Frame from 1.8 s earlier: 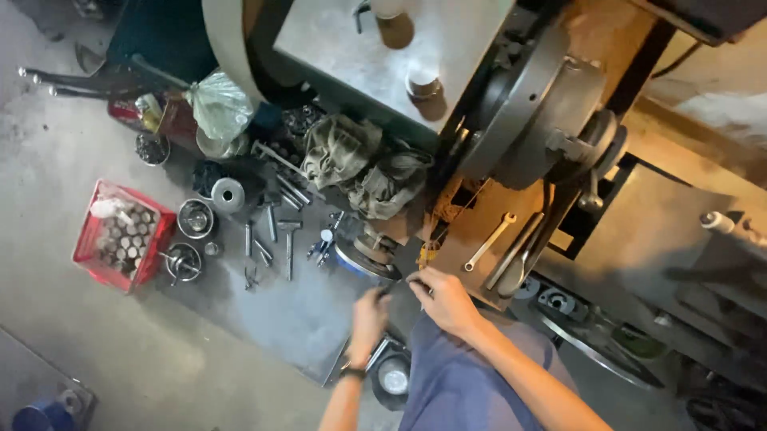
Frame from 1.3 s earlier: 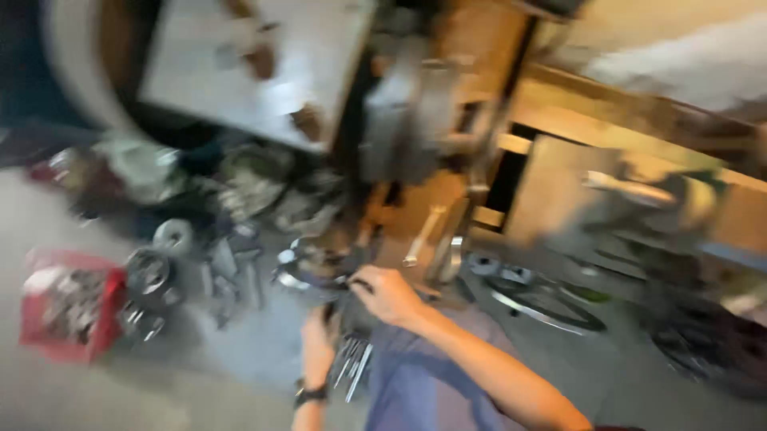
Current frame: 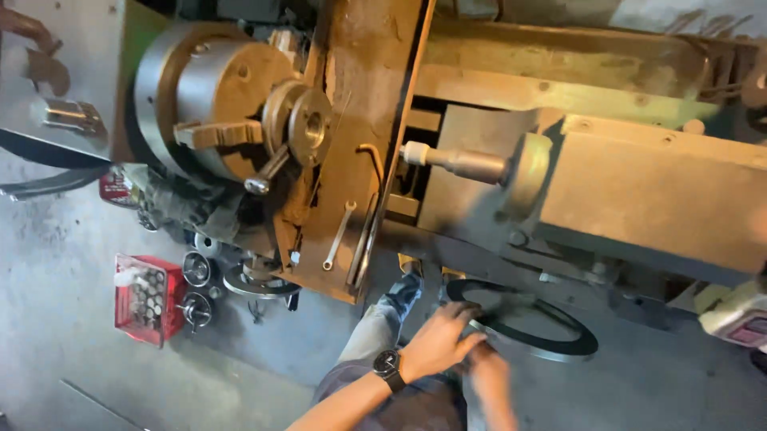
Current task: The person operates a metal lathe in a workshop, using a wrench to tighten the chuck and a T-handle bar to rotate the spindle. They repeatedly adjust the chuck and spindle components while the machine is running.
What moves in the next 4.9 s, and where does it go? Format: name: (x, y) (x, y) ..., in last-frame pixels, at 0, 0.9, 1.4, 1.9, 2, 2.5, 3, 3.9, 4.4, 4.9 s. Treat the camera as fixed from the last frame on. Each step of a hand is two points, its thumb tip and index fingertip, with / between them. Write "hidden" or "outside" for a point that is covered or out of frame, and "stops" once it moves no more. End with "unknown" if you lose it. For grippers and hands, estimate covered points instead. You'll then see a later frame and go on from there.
small metal handwheel: (261, 284) (261, 284) (261, 284) (261, 284) (261, 284) (261, 284) (294, 269) (280, 277) (281, 272) (267, 295)
large spoked handwheel with black handle: (523, 318) (499, 304) (507, 300) (498, 306) (498, 309) (500, 297) stops
grinding spindle carriage with motor and switches: (653, 198) (517, 155) (486, 137) (454, 157) (454, 163) (414, 167) stops
left hand: (481, 338)/(480, 313) (444, 326)/(444, 307) (451, 326)/(450, 302) (469, 337)/(469, 316) (467, 336)/(467, 315) (245, 315)/(241, 305) (320, 295)/(316, 295) (268, 304)/(268, 307) (309, 292)/(311, 290) (241, 304)/(239, 307)
right hand: (477, 342)/(469, 340) (429, 302)/(430, 292) (569, 308)/(560, 297) (487, 337)/(479, 341) (478, 336)/(470, 339) (403, 321)/(400, 316) (292, 321)/(297, 306) (291, 295)/(293, 286) (273, 303)/(276, 295) (268, 310)/(272, 304)

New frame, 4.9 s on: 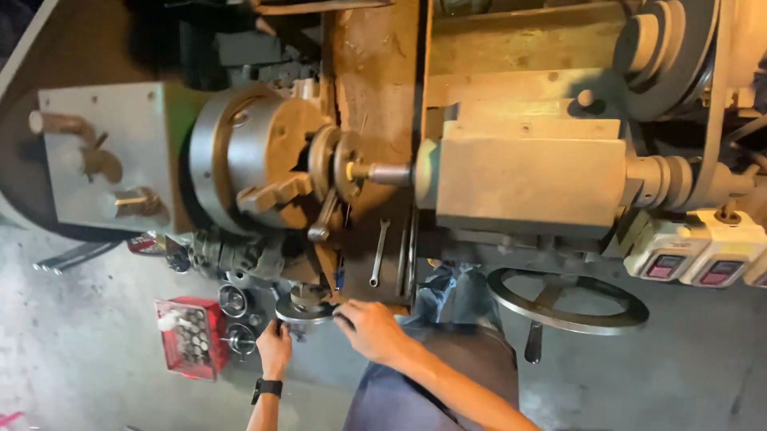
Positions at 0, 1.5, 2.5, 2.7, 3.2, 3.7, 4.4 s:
round steel lathe chuck: (254, 158) (292, 156) (314, 117) (314, 117) (317, 100) (289, 128) (244, 180)
crankshaft workpiece with connecting rod: (336, 164) (367, 154) (389, 114) (389, 114) (389, 108) (369, 124) (337, 166)
small metal handwheel: (306, 311) (274, 335) (272, 323) (213, 408) (213, 408) (213, 408) hidden
large spoked handwheel with black handle: (567, 300) (570, 290) (583, 286) stops
grinding spindle carriage with motor and switches: (527, 177) (576, 130) (552, 164) stops
straight steel bar: (403, 257) (403, 257) (403, 257) (403, 257) (414, 237) (425, 217) (382, 296)
left hand: (284, 322)/(281, 325) (299, 278)/(283, 264) (307, 276)/(285, 283) (223, 287)/(219, 284) (267, 48)/(251, 52) (286, 220)/(245, 206) (278, 285)/(264, 274)
right hand: (336, 323)/(338, 317) (640, 288)/(632, 294) (398, 274)/(398, 268) (402, 276)/(402, 269) (387, 281)/(381, 272) (410, 227)/(411, 216) (364, 328)/(364, 321)

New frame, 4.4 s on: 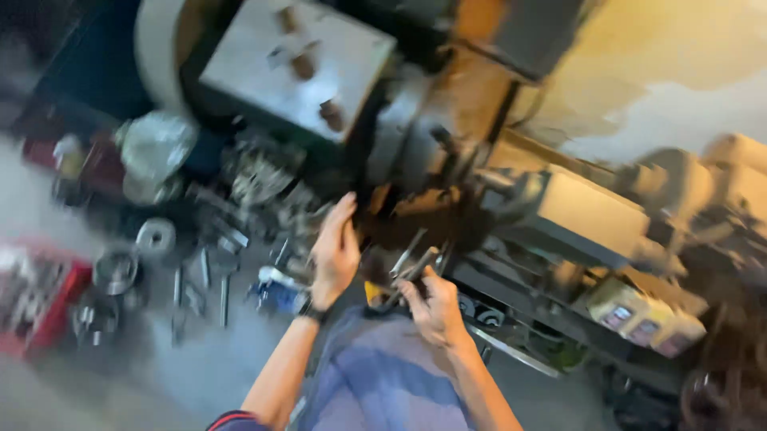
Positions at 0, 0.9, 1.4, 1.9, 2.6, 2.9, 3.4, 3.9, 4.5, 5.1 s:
round steel lathe chuck: (407, 134) (407, 134) (407, 134) (422, 119) (423, 127) (419, 129) (419, 129) (424, 132) (413, 131) (419, 124)
crankshaft workpiece with connecting rod: (461, 162) (461, 162) (461, 162) (465, 147) (466, 154) (467, 158) (467, 158) (471, 154) (460, 159) (466, 150)
small metal handwheel: hidden (312, 275) (351, 279) (351, 279) (351, 279) (351, 279) (308, 278) (312, 277) (319, 275) (319, 275)
straight steel bar: (415, 271) (386, 275) (426, 270) (463, 272) (460, 271) (439, 269) (380, 273) (436, 272) (456, 274) (451, 278)
left hand: (350, 222)/(350, 206) (292, 253)/(265, 255) (363, 183)/(365, 167) (425, 89)/(409, 70) (431, 99)/(413, 67) (359, 221)/(352, 200) (284, 254)/(264, 252) (417, 101)/(412, 80) (386, 181)/(369, 148) (414, 112)/(399, 86)
right hand: (402, 285)/(403, 280) (386, 285)/(388, 280) (409, 282)/(413, 277) (433, 278)/(431, 274) (429, 276)/(429, 272) (417, 278)/(416, 274) (377, 282)/(376, 275) (418, 282)/(418, 273) stops

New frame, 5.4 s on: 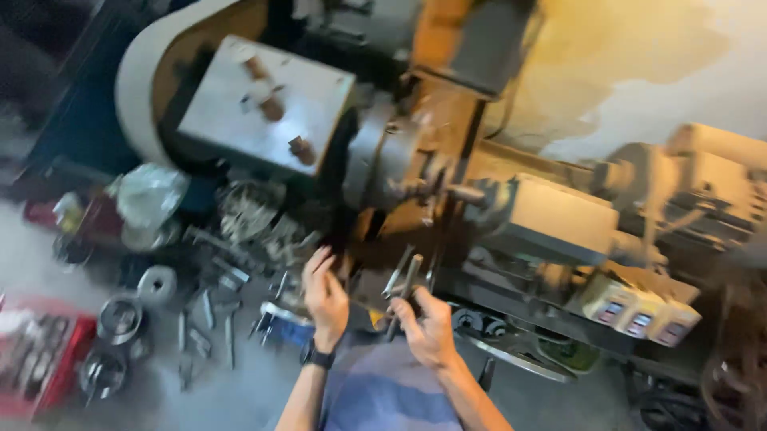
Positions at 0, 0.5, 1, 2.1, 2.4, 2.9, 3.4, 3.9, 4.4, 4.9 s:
round steel lathe chuck: (383, 158) (383, 158) (374, 166) (379, 158) (365, 164) (384, 162) (385, 164) (375, 159) (376, 164) (369, 162)
straight steel bar: (404, 296) (380, 303) (412, 304) (424, 292) (476, 266) (461, 108) (450, 118) (513, 137) stops
left hand: (325, 268)/(323, 254) (233, 285)/(236, 287) (391, 96)/(371, 89) (370, 156)/(353, 130) (351, 213)/(327, 193) (388, 115)/(366, 120) (395, 116)/(367, 123) (366, 164)/(348, 134) (391, 109)/(371, 89) (352, 227)/(336, 206)
right hand: (396, 301)/(394, 297) (372, 311)/(371, 303) (402, 309)/(401, 299) (416, 290)/(414, 292) (468, 264)/(459, 268) (452, 104)/(457, 117) (443, 113)/(448, 128) (507, 132)/(506, 133) stops

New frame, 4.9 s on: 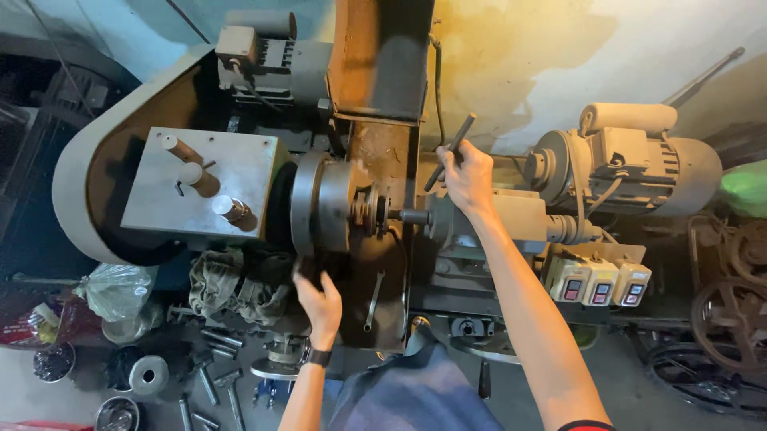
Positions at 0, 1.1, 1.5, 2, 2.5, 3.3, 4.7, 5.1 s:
straight steel bar: (449, 152) (408, 140) (393, 140) (457, 149) (458, 148) (455, 139) (451, 150) (452, 155)
left hand: (321, 270)/(299, 254) (330, 157)/(312, 168) (335, 155)/(312, 168) (318, 197)/(294, 176) (309, 190)/(290, 170) (327, 153)/(307, 165) (321, 220)/(293, 199) (319, 180)/(299, 157)
right hand: (441, 150)/(442, 154) (403, 128)/(408, 141) (382, 142)/(389, 154) (448, 146)/(451, 146) (451, 144)/(453, 148) (447, 136)/(446, 141) (445, 148)/(443, 151) (445, 152)/(444, 155)

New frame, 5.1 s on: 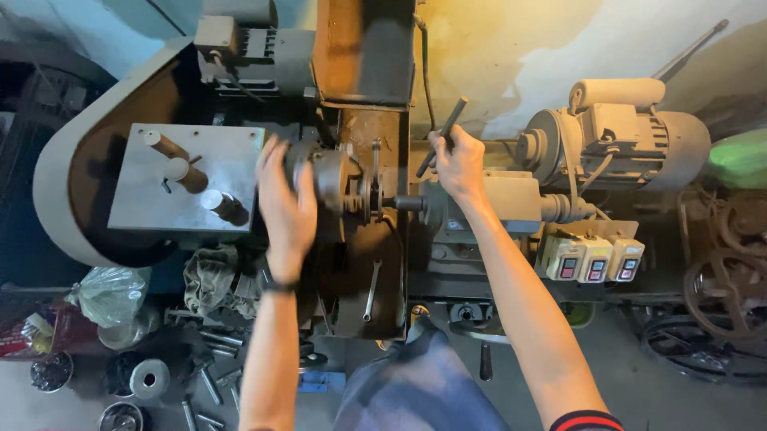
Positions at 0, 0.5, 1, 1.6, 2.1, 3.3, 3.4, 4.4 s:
round steel lathe chuck: (321, 192) (316, 196) (320, 198) (325, 193) (319, 185) (311, 191) (316, 188) (283, 199)
crankshaft workpiece with connecting rod: (372, 198) (368, 201) (368, 200) (372, 198) (368, 194) (367, 194) (364, 195) (333, 201)
small metal handwheel: (309, 359) (309, 359) (309, 359) (309, 359) (309, 359) (309, 359) (309, 359) (260, 375)
straight steel bar: (441, 138) (442, 138) (449, 135) (397, 110) (434, 141) (434, 140) (435, 140) (360, 335)
left hand: (305, 167)/(282, 144) (312, 254)/(286, 237) (309, 158)/(288, 140) (316, 146)/(295, 153) (310, 170)/(291, 157) (298, 231)/(264, 220) (302, 169)/(279, 147) (251, 364)/(230, 374)
right hand: (434, 135)/(433, 138) (436, 132)/(436, 136) (441, 132)/(442, 135) (392, 99)/(386, 104) (426, 137)/(427, 138) (429, 131)/(428, 138) (430, 131)/(429, 138) (354, 335)/(350, 334)

